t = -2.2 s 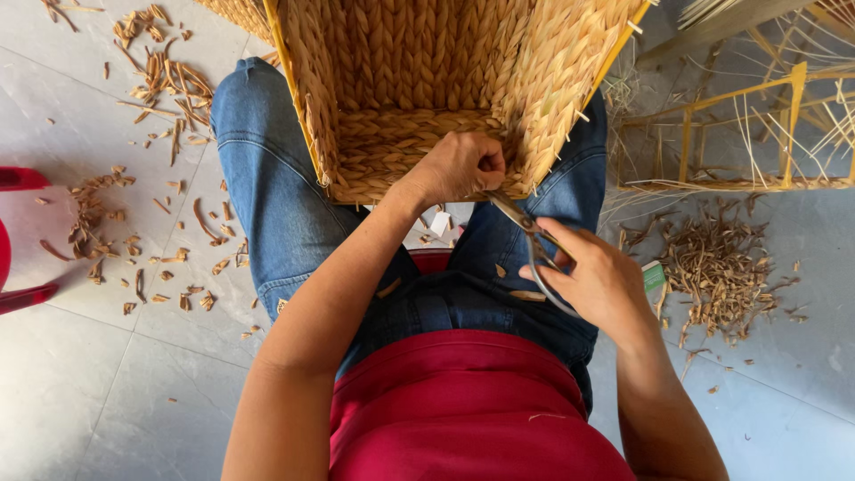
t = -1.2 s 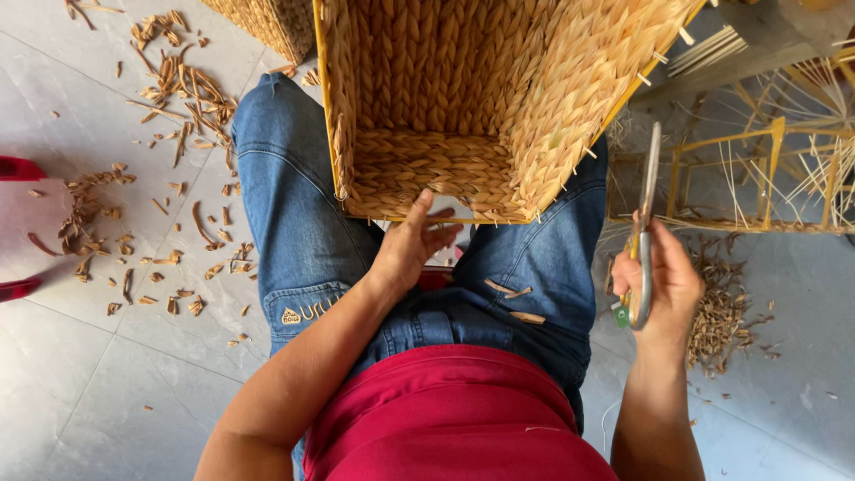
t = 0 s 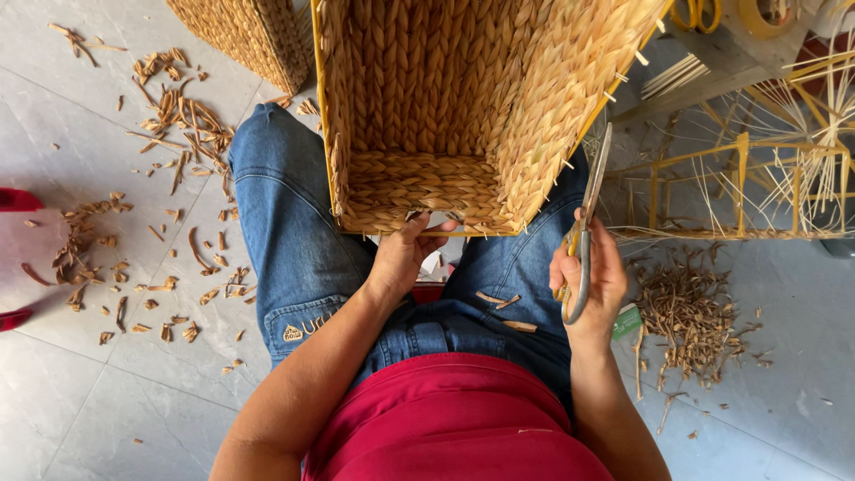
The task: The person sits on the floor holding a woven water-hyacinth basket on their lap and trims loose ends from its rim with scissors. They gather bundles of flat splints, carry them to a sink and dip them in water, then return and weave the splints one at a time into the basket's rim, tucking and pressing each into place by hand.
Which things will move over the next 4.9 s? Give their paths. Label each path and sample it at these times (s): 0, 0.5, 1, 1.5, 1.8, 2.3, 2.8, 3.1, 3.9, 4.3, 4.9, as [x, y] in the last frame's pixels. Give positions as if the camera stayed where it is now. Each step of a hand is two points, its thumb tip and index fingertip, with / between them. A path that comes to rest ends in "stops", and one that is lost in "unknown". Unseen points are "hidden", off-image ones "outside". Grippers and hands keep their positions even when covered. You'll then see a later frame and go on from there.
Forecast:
rectangular woven basket with yellow rim: [448, 104] [436, 104] [428, 101] [475, 142] [478, 140] [479, 145] [467, 145] [463, 146] [450, 131] [451, 114] [452, 108]
large metal scissors with grey handles: [584, 227] [600, 234] [638, 247] [520, 224] [478, 203] [481, 208] [475, 215] [483, 205] [452, 186] [481, 201] [576, 216]
left hand: [423, 214]/[434, 209] [414, 214]/[422, 209] [269, 158]/[285, 146] [286, 94]/[289, 86] [258, 79]/[282, 52] [289, 133]/[245, 89] [397, 170]/[395, 169] [402, 176]/[394, 164] [402, 155]/[384, 144] [382, 138]/[375, 134] [274, 117]/[277, 99]
right hand: [562, 257]/[581, 215] [576, 265]/[596, 223] [618, 292]/[638, 242] [522, 262]/[534, 210] [486, 230]/[482, 187] [495, 234]/[486, 198] [490, 242]/[482, 208] [497, 233]/[491, 195] [475, 208]/[453, 173] [493, 239]/[491, 189] [552, 224]/[588, 198]

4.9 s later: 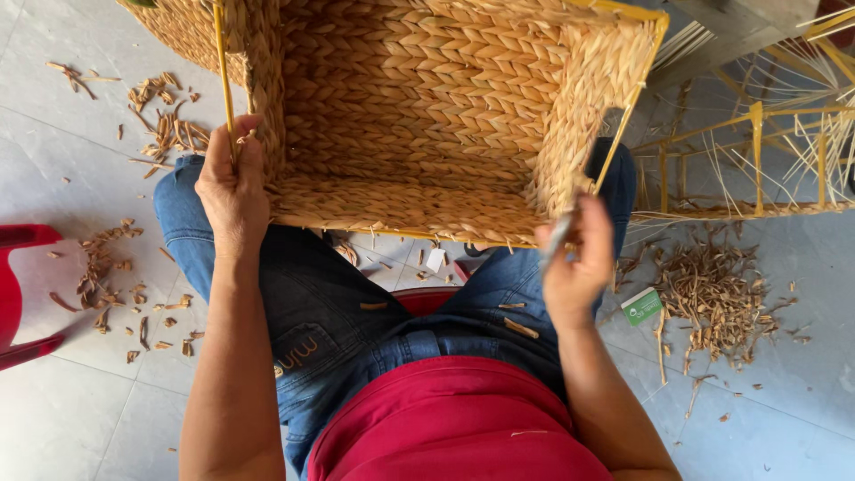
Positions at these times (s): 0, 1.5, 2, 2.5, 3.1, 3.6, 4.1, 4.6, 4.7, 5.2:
rectangular woven basket with yellow rim: [427, 114] hidden [470, 82] [459, 81] stops
large metal scissors with grey handles: [568, 214] hidden hidden outside [469, 27] [463, 12] [463, 15] [460, 11] [455, 34] [535, 72]
left hand: [251, 140]/[252, 122] [447, 303]/[456, 279] outside outside outside outside outside outside outside [295, 37]/outside

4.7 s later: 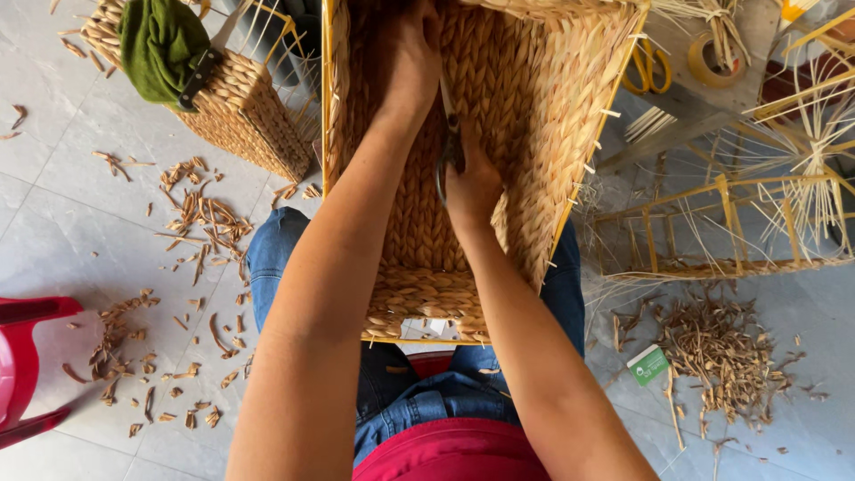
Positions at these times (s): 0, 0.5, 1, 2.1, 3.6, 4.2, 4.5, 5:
rectangular woven basket with yellow rim: [454, 167] [451, 166] [444, 167] [451, 165] [416, 224] [396, 204] [396, 210] [404, 208]
large metal scissors with grey handles: [450, 127] [520, 158] [514, 153] [469, 243] [601, 252] [577, 260] [576, 272] [560, 273]
left hand: outside [322, 152]/[318, 123] [526, 65]/[538, 41] [443, 143]/[451, 112] [408, 134]/[447, 126] [517, 260]/[510, 249] [515, 259]/[510, 250] [515, 247]/[512, 247]
right hand: [444, 151]/[470, 116] [505, 162]/[506, 146] [504, 152]/[494, 156] [464, 261]/[456, 236] [584, 275]/[600, 248] [552, 290]/[586, 266] [553, 293]/[586, 267] [595, 293]/[581, 259]

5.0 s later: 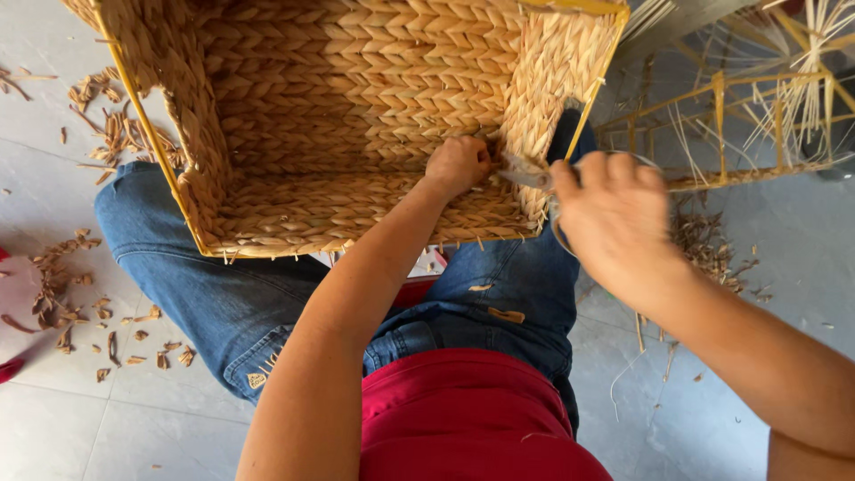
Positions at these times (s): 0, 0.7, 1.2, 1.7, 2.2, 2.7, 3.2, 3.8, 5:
rectangular woven basket with yellow rim: [367, 120] [375, 115] [371, 125] [362, 124] [374, 133] [381, 120] [385, 124] [382, 109] [386, 46]
large metal scissors with grey handles: [541, 180] [508, 162] [599, 138] [577, 161] [628, 178] [591, 180] [598, 180] [588, 150] [582, 60]
left hand: [492, 161]/[489, 162] [489, 150]/[487, 149] [486, 156]/[498, 151] [488, 167]/[501, 158] [498, 152]/[505, 144] [522, 105]/[523, 97] [520, 134]/[533, 113] [498, 193]/[502, 183] [222, 87]/[210, 51]
right hand: [578, 200]/[564, 164] [539, 181]/[538, 181] [615, 184]/[616, 128] [551, 194]/[570, 147] [576, 202]/[624, 172] [564, 189]/[595, 158] [563, 196]/[592, 167] [549, 175]/[576, 142] [566, 76]/[565, 53]

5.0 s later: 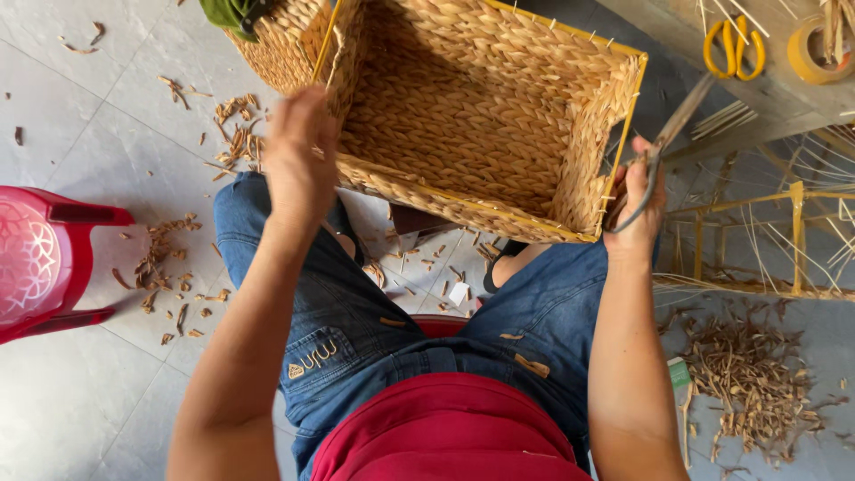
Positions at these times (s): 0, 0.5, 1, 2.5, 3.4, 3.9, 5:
rectangular woven basket with yellow rim: [474, 114] [477, 107] [470, 136] [486, 129] [458, 151] [471, 54] [471, 115]
large metal scissors with grey handles: [655, 154] [642, 152] [626, 167] [800, 104] [691, 184] [707, 118] [666, 166]
left hand: [337, 130]/[336, 103] [327, 70]/[327, 60] [317, 109]/[336, 116] [287, 197]/[299, 166] [293, 164]/[321, 151] [184, 3]/outside [323, 126]/[309, 72]
right hand: [636, 165]/[638, 144] [614, 173]/[626, 149] [603, 187]/[606, 158] [727, 115]/[710, 89] [644, 203]/[648, 170] [656, 127]/[686, 84] [624, 176]/[632, 151]

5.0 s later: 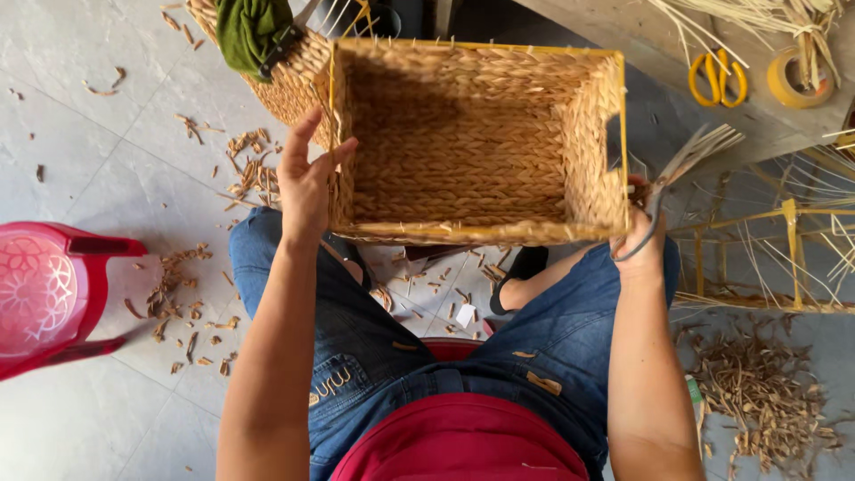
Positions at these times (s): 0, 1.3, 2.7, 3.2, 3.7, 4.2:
rectangular woven basket with yellow rim: [474, 144] [473, 154] [448, 167] [462, 184] stops
large metal scissors with grey handles: [661, 187] [660, 190] [591, 215] [643, 239] [597, 209] [564, 204]
left hand: [336, 159]/[323, 110] [342, 198]/[309, 156] [362, 175]/[320, 126] [476, 160]/[488, 154] [550, 205]/[536, 199] [554, 212]/[534, 204]
right hand: [622, 197]/[628, 174] [623, 205]/[631, 185] [573, 241]/[599, 215] [643, 283]/[644, 232] [637, 214]/[612, 193] [592, 209]/[591, 192]

